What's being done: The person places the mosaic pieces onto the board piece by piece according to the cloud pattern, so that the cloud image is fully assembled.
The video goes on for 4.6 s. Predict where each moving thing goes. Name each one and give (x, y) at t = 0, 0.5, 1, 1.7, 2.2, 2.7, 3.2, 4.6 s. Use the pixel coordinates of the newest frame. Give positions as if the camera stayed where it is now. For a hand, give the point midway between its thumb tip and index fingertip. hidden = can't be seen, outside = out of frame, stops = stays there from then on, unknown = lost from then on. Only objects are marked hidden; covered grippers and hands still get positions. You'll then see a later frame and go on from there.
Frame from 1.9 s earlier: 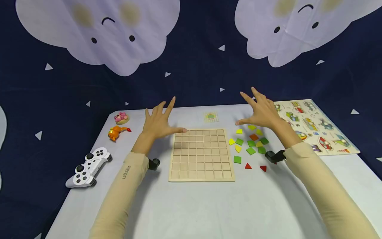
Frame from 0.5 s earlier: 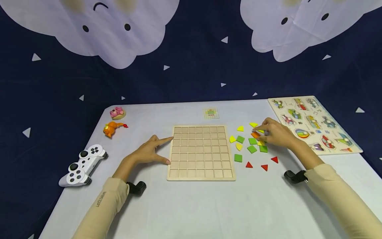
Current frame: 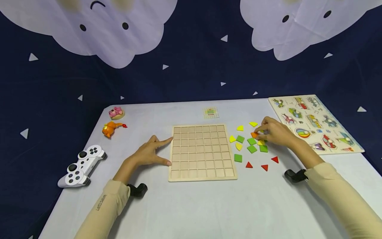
orange square mosaic piece: (254, 135) (253, 134) (240, 133) (213, 135) (204, 135) (199, 135) stops
right hand: (256, 136) (255, 137) (242, 135) (215, 137) (206, 137) (201, 136) (201, 137) (233, 140)

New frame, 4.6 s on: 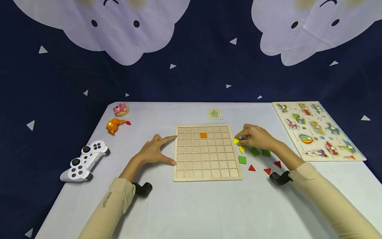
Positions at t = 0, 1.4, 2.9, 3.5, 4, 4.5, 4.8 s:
yellow quarter-circle mosaic piece: (236, 141) (230, 138) (197, 136) stops
right hand: (237, 142) (232, 139) (200, 138) (197, 139) (197, 138) (208, 133) (228, 130)

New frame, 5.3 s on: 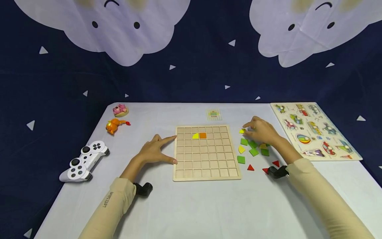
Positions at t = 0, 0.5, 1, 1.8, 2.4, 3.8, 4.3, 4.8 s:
yellow quarter-circle mosaic piece: (242, 131) (242, 132) (242, 132) (227, 131) (207, 133) (188, 141) stops
right hand: (245, 131) (246, 132) (246, 134) (231, 132) (211, 134) (191, 142) stops

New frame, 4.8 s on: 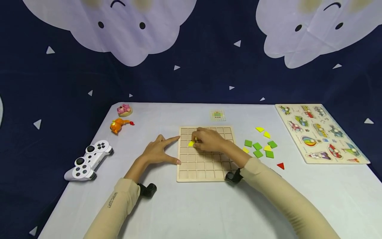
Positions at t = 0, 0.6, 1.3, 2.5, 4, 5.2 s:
yellow quarter-circle mosaic piece: (245, 151) hidden hidden (239, 147) (193, 150) (191, 149)
right hand: (194, 145) (212, 141) (243, 150) (241, 150) (196, 152) (194, 152)

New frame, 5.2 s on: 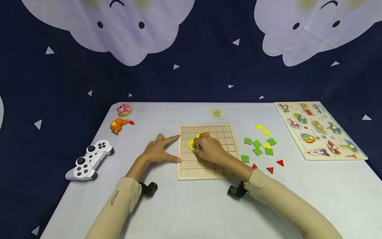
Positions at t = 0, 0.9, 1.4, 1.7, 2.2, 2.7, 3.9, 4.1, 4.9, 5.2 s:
yellow quarter-circle mosaic piece: (259, 127) (259, 127) (259, 126) (259, 126) (259, 127) (257, 125) (216, 131) (215, 132) (214, 132) (212, 134)
right hand: (194, 150) (228, 128) (252, 124) (258, 126) (261, 129) (259, 128) (218, 134) (217, 135) (216, 136) (214, 137)

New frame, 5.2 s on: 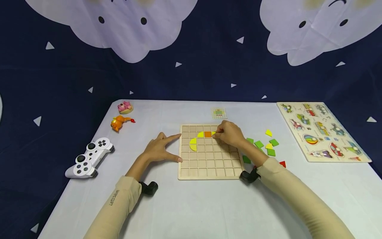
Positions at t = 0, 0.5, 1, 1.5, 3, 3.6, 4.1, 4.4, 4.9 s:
yellow quarter-circle mosaic piece: (269, 133) (269, 133) (268, 132) (268, 132) (252, 133) (236, 135) (226, 139) (224, 139) (222, 139)
right hand: (216, 137) (220, 131) (253, 126) (270, 131) (253, 134) (237, 137) (227, 141) stops

